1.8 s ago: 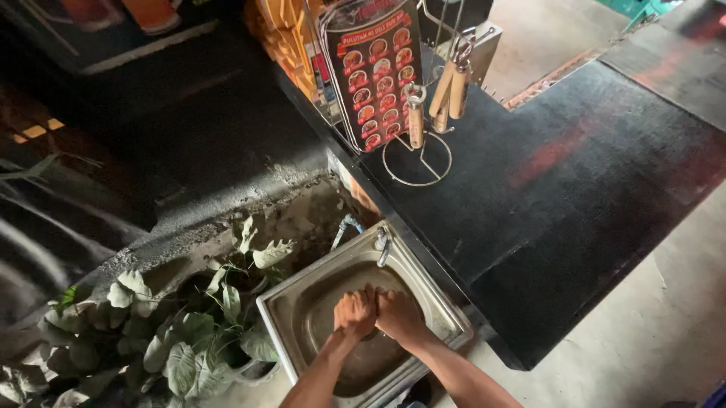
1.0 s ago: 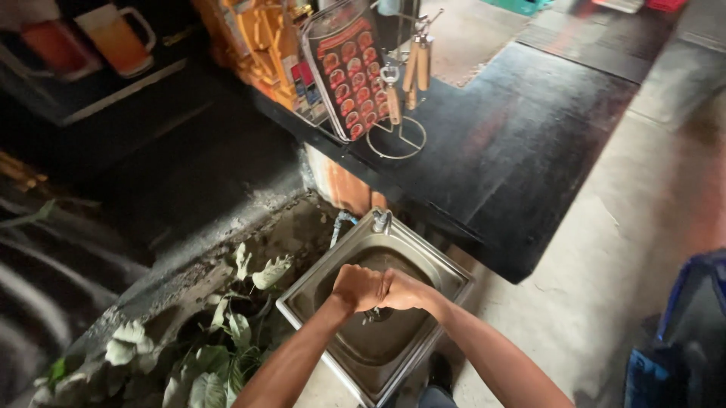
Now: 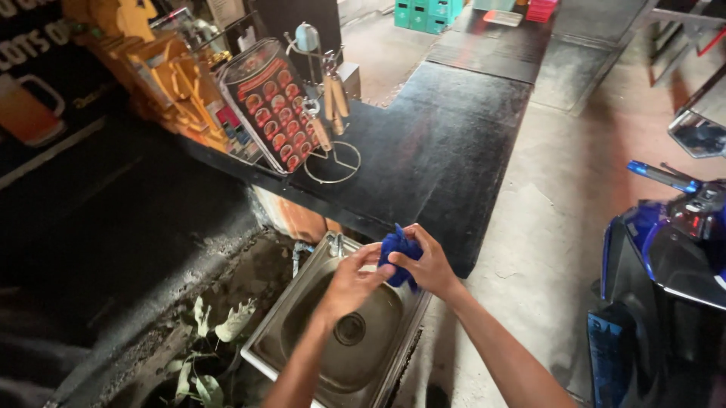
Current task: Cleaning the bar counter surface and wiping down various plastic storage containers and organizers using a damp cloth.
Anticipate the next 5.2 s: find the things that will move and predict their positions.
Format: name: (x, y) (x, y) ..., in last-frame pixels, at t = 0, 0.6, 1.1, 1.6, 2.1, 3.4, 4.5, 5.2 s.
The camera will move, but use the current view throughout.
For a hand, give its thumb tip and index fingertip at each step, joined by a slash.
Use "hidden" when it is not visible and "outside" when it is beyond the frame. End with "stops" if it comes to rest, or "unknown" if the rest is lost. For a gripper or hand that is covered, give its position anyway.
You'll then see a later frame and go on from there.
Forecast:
blue cloth: (398, 256) (427, 241) (439, 270) (453, 242) (445, 245) (478, 166) (509, 90) (513, 49)
left hand: (390, 268)/(389, 247) (433, 236)/(411, 218) (456, 233)/(443, 232) (431, 217)/(419, 211) (426, 193)/(424, 176) (483, 161)/(483, 138) (509, 86)/(510, 69) (521, 41)/(514, 27)
right hand: (389, 258)/(400, 241) (438, 263)/(444, 223) (477, 237)/(491, 220) (485, 248)/(493, 235) (479, 213)/(498, 198) (487, 154)/(491, 138) (514, 78)/(518, 66) (517, 41)/(516, 30)

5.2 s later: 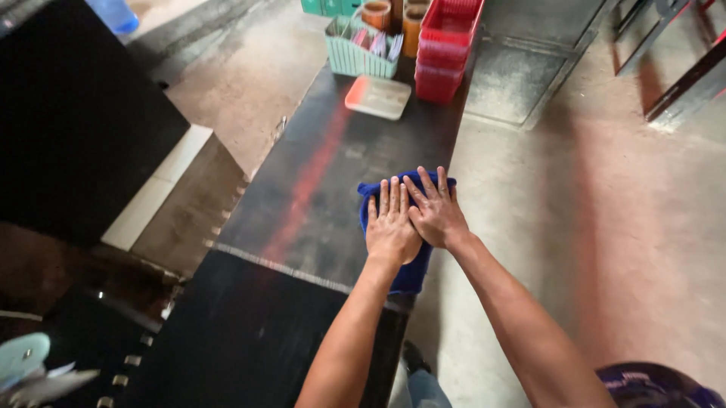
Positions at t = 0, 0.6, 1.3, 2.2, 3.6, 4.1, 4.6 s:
blue cloth: (404, 230) (391, 168) (333, 129) (391, 161) (397, 182) (346, 192) (314, 191)
left hand: (415, 217)/(401, 181) (385, 147)/(373, 120) (321, 109)/(298, 93) (403, 146)/(371, 138) (422, 168)/(389, 166) (348, 180)/(313, 178) (313, 176)/(282, 170)
right hand: (410, 209)/(407, 178) (379, 141)/(377, 117) (315, 106)/(300, 88) (397, 149)/(366, 135) (420, 171)/(386, 162) (343, 178)/(309, 169) (314, 179)/(287, 166)

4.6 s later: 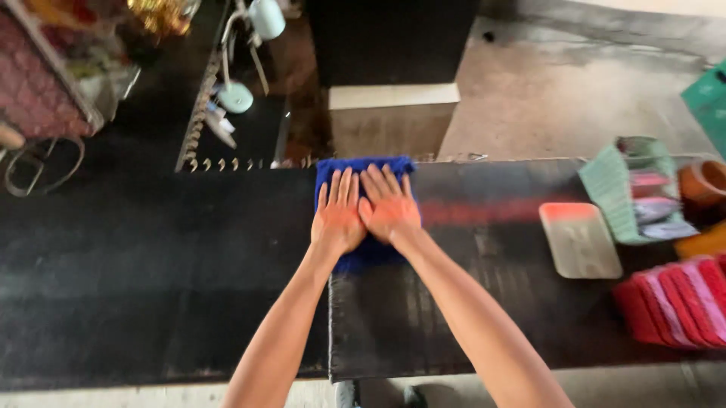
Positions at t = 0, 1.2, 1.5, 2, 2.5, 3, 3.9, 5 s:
blue cloth: (364, 211) (491, 294) (491, 294) (491, 294) (491, 294) (491, 294) hidden hidden
mint green organizer basket: (638, 192) (638, 192) (625, 180) (620, 179) (535, 166) (336, 217) (157, 220) (143, 113)
left hand: (361, 200)/(354, 169) (613, 190)/(584, 193) (624, 170)/(601, 174) (626, 177)/(602, 172) (540, 165)/(518, 166) (322, 248)/(304, 253) (100, 261)/(104, 269) (65, 151)/(53, 117)
right hand: (362, 202)/(365, 173) (548, 274)/(565, 256) (535, 276)/(552, 260) (533, 281)/(552, 258) (529, 258)/(593, 240) (336, 302)/(402, 231) (155, 304)/(140, 217) (100, 153)/(96, 109)

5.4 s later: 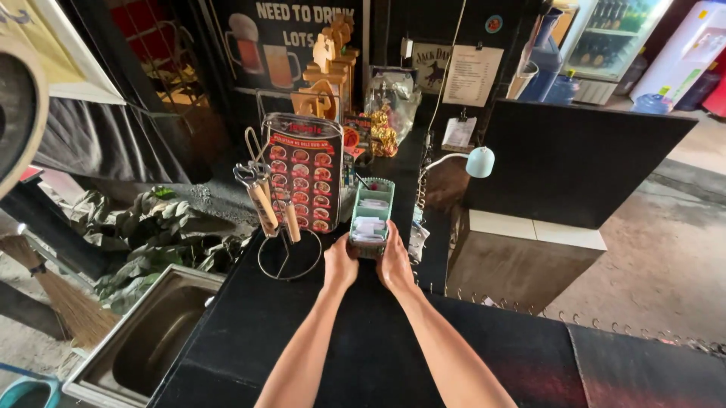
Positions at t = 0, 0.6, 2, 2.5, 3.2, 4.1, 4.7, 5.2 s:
mint green organizer basket: (371, 215) (372, 213) (410, 231) stops
left hand: (352, 251)/(353, 231) (356, 248)/(353, 234) outside outside outside outside outside outside
right hand: (388, 231)/(389, 217) (378, 266)/(396, 220) outside outside outside outside outside outside

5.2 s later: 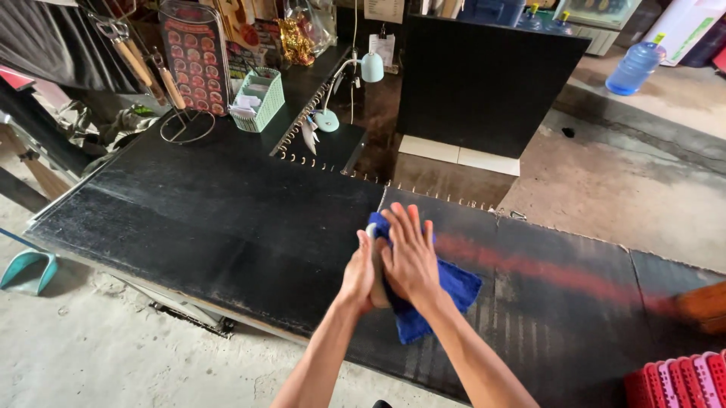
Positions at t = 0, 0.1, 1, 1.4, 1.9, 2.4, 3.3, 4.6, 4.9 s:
blue cloth: (424, 278) (409, 268) (381, 263) (372, 277) (375, 292) (370, 283) (350, 272) (361, 276) (368, 272)
white plastic-backed rectangular mirror: (378, 267) (376, 268) (357, 269) (334, 279) (322, 271) (343, 257) (337, 278) (324, 267) (334, 276)
left hand: (361, 231)/(389, 231) (346, 230)/(371, 238) (338, 242)/(374, 236) (296, 246)/(355, 239) (261, 239)/(327, 225) (289, 233)/(362, 237) (279, 236)/(347, 242) (276, 228)/(334, 232) (289, 232)/(334, 232)
right hand: (381, 244)/(387, 211) (371, 263)/(374, 227) (369, 237)/(369, 222) (345, 280)/(359, 246) (382, 279)/(371, 271) (317, 275)/(312, 263) (301, 275)/(304, 253) (323, 278)/(316, 263) (337, 239)/(336, 229)

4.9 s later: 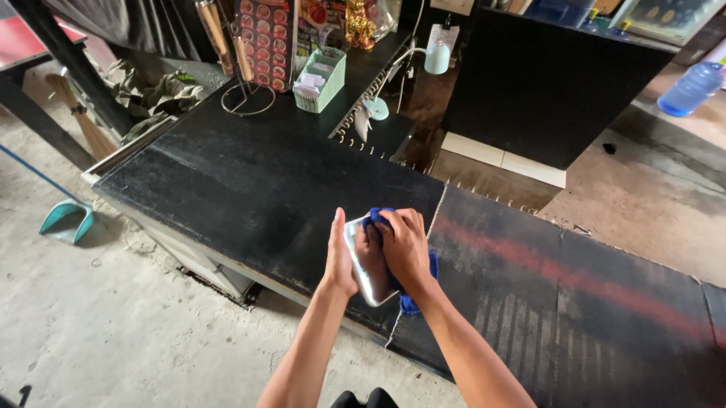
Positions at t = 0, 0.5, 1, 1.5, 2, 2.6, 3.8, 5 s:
blue cloth: (408, 261) (403, 262) (403, 266) (406, 253) (396, 251) (374, 205) (330, 142) (313, 137)
white plastic-backed rectangular mirror: (371, 260) (369, 260) (352, 238) (344, 228) (338, 195) (339, 142) (288, 133) (275, 92)
left hand: (336, 210)/(378, 216) (334, 212)/(376, 211) (313, 200)/(359, 200) (306, 198)/(342, 180) (312, 183)/(349, 176) (340, 141)/(321, 145) (271, 102)/(284, 111) (268, 101)/(258, 94)
right hand: (382, 224)/(382, 214) (384, 223)/(386, 211) (380, 240)/(383, 228) (374, 230)/(374, 213) (370, 186)/(372, 199) (372, 149)/(373, 148) (307, 103)/(303, 111) (305, 98)/(305, 103)

